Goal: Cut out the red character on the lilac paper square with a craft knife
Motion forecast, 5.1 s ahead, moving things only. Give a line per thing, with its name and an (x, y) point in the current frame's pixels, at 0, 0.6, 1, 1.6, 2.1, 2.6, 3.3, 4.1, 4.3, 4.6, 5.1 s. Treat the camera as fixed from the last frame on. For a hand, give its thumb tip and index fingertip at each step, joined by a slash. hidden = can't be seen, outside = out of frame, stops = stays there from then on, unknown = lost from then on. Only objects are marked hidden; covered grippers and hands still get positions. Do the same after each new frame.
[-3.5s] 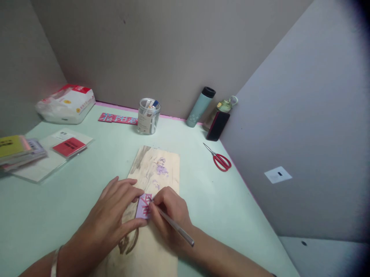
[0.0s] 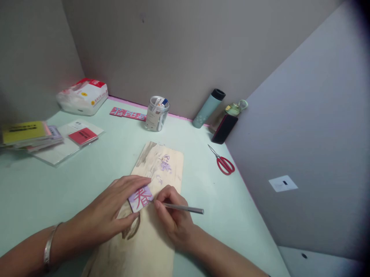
silver craft knife: (179, 207) (178, 207) (180, 204) (177, 204) (180, 204) (182, 208) (178, 222) (176, 224) (177, 223) (177, 222) (174, 239)
right hand: (158, 201)/(159, 208) (158, 202)/(159, 210) (160, 199)/(161, 206) (157, 201)/(159, 208) (159, 200)/(161, 207) (157, 203)/(160, 208) (156, 209)/(158, 216) (155, 208)/(156, 216) (155, 208)/(157, 217) (155, 209)/(158, 218) (153, 211)/(153, 222)

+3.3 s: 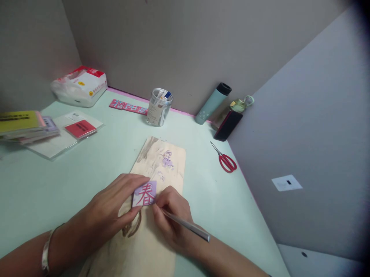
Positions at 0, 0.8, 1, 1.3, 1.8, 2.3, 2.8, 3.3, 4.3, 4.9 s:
lilac square with red character: (145, 194) (145, 193) (144, 194) (145, 194) (145, 194) (145, 193) (145, 194) (143, 190) (140, 182) (140, 183)
silver craft knife: (181, 221) (179, 223) (180, 222) (180, 221) (177, 239) (175, 237) (182, 234) (197, 221) (154, 197) (150, 213)
right hand: (158, 207)/(160, 215) (157, 206)/(158, 215) (157, 207)/(160, 216) (157, 207)/(160, 217) (155, 209)/(155, 221) (154, 210)/(154, 223) (158, 211)/(160, 218) (173, 202)/(176, 210) (175, 183)/(168, 175) (163, 198)/(155, 201)

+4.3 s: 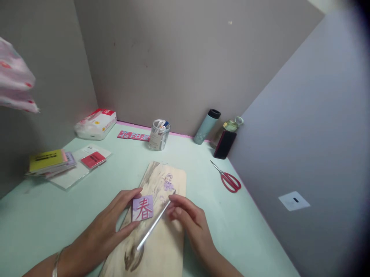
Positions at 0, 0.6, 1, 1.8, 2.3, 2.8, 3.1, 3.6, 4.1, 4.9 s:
silver craft knife: (156, 223) (153, 242) (162, 217) (161, 216) (156, 214) (155, 215) (157, 215) (155, 214) stops
left hand: (135, 216)/(141, 192) (136, 217)/(142, 193) (136, 218)/(140, 192) (141, 223)/(142, 195) (143, 222)/(143, 196) (144, 222)/(143, 197) (144, 223)/(143, 198) (144, 221)/(143, 200) (143, 220)/(143, 200) (145, 218)/(140, 208)
right hand: (174, 208)/(169, 199) (165, 225)/(158, 228) (172, 223)/(166, 223) (170, 223)/(160, 218) (167, 224)/(159, 223) (166, 224)/(156, 223) (167, 222)/(156, 221) (166, 224)/(158, 222) (167, 224)/(158, 221) (167, 227)/(160, 222)

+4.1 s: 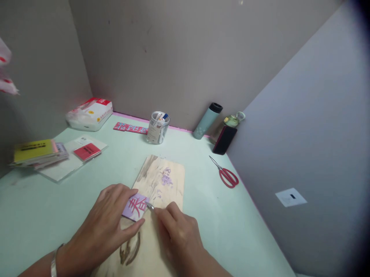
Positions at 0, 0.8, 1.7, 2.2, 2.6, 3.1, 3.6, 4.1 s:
lilac square with red character: (135, 207) (137, 207) (137, 207) (136, 207) (136, 207) (136, 207) (136, 206) (138, 216)
silver craft knife: (151, 208) (152, 206) (152, 206) (152, 205) (153, 205) (153, 205) (153, 205) (163, 195)
left hand: (140, 214)/(139, 194) (141, 212)/(136, 202) (140, 212)/(135, 200) (141, 212)/(136, 200) (140, 212)/(136, 199) (141, 211)/(136, 198) (141, 211)/(136, 199) (139, 220)/(138, 206)
right hand: (164, 218)/(154, 215) (164, 221)/(156, 216) (166, 214)/(158, 216) (166, 216)/(157, 216) (167, 218)/(158, 217) (169, 220)/(159, 217) (168, 220)/(159, 218) (172, 203)/(164, 200)

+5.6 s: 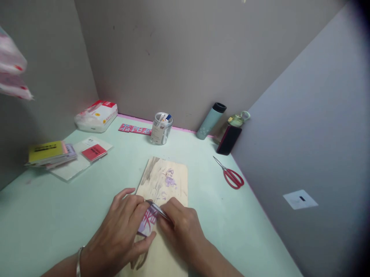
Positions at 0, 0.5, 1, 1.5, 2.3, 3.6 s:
lilac square with red character: (149, 220) (145, 214) (142, 210) stops
silver craft knife: (162, 213) (181, 196) (167, 212) (165, 212) (163, 211) (161, 208)
left hand: (149, 222)/(152, 209) (146, 219)/(148, 200) (147, 218)/(144, 198) (148, 218)/(144, 199) (149, 216)/(145, 203) (150, 215)/(145, 201)
right hand: (168, 213)/(162, 222) (174, 198)/(172, 199) (173, 216)/(167, 219) (173, 218)/(168, 223) (173, 218)/(166, 220) (170, 219)/(167, 222)

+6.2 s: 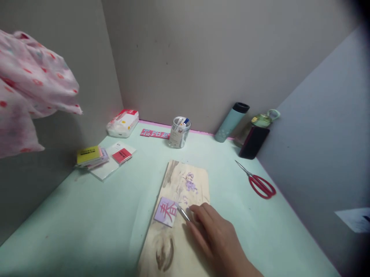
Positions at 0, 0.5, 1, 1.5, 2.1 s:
right hand: (194, 220)/(190, 218) (193, 221)/(190, 219) (191, 223)/(191, 224) (192, 225)/(191, 226) (188, 229)/(192, 227)

